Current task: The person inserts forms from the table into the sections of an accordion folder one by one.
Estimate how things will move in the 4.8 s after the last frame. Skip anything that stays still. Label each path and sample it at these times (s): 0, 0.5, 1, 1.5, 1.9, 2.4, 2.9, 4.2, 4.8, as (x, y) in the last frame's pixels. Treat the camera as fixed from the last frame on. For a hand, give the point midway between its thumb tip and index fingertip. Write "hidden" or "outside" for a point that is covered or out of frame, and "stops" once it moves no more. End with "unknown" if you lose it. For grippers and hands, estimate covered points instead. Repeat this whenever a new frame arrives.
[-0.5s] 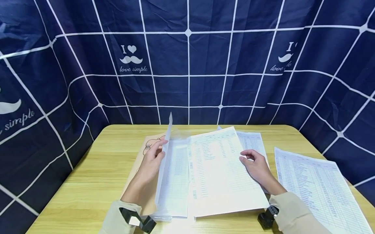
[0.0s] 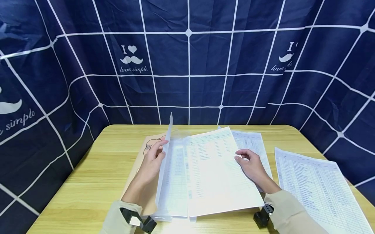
printed paper form: (219, 171) (213, 171) (205, 170) (201, 170) (195, 170) (190, 170) (183, 171) (175, 172) (174, 172)
right hand: (242, 155) (236, 155) (230, 154) (225, 155) (222, 156) (216, 157) (210, 159) (197, 161) (196, 157)

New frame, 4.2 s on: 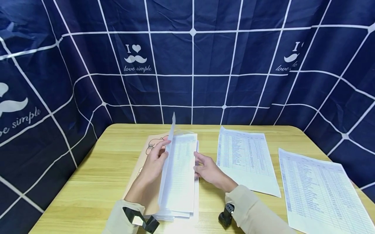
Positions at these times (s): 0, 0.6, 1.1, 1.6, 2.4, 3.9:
right hand: (200, 161) (199, 157) (196, 155) (195, 155) (215, 159) (302, 176)

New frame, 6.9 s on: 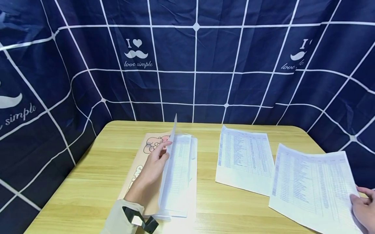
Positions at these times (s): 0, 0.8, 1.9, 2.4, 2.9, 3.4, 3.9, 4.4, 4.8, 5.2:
printed paper form: (313, 189) (308, 180) (282, 175) (273, 174) (264, 174) (256, 174) (247, 175) (240, 177) (233, 176) (225, 175)
right hand: (366, 192) (358, 187) (325, 176) (312, 171) (301, 169) (292, 167) (281, 165) (271, 163) (263, 161) (254, 159)

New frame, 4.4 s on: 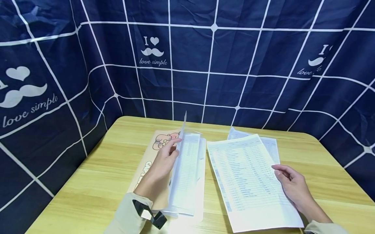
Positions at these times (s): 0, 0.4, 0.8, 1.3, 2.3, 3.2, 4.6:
printed paper form: (248, 180) (241, 179) (233, 178) (224, 175) (211, 167) (203, 170) (191, 171)
right hand: (282, 169) (274, 167) (264, 163) (254, 161) (240, 160) (232, 163) (214, 164)

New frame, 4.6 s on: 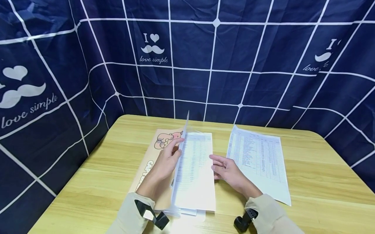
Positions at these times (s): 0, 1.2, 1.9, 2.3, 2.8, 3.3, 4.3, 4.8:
right hand: (216, 163) (207, 161) (207, 161) (204, 160) (204, 160) (220, 161) (265, 164) (286, 168)

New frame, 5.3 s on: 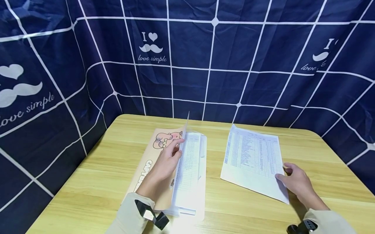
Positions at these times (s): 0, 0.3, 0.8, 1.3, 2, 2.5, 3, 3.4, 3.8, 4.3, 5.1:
printed paper form: (253, 161) (253, 161) (254, 160) (253, 160) (249, 152) (244, 151) (235, 152) (228, 158) (219, 164) (212, 165) (207, 166)
right hand: (289, 170) (289, 170) (288, 170) (286, 171) (286, 160) (281, 158) (272, 160) (265, 163) (256, 165) (248, 167) (241, 169)

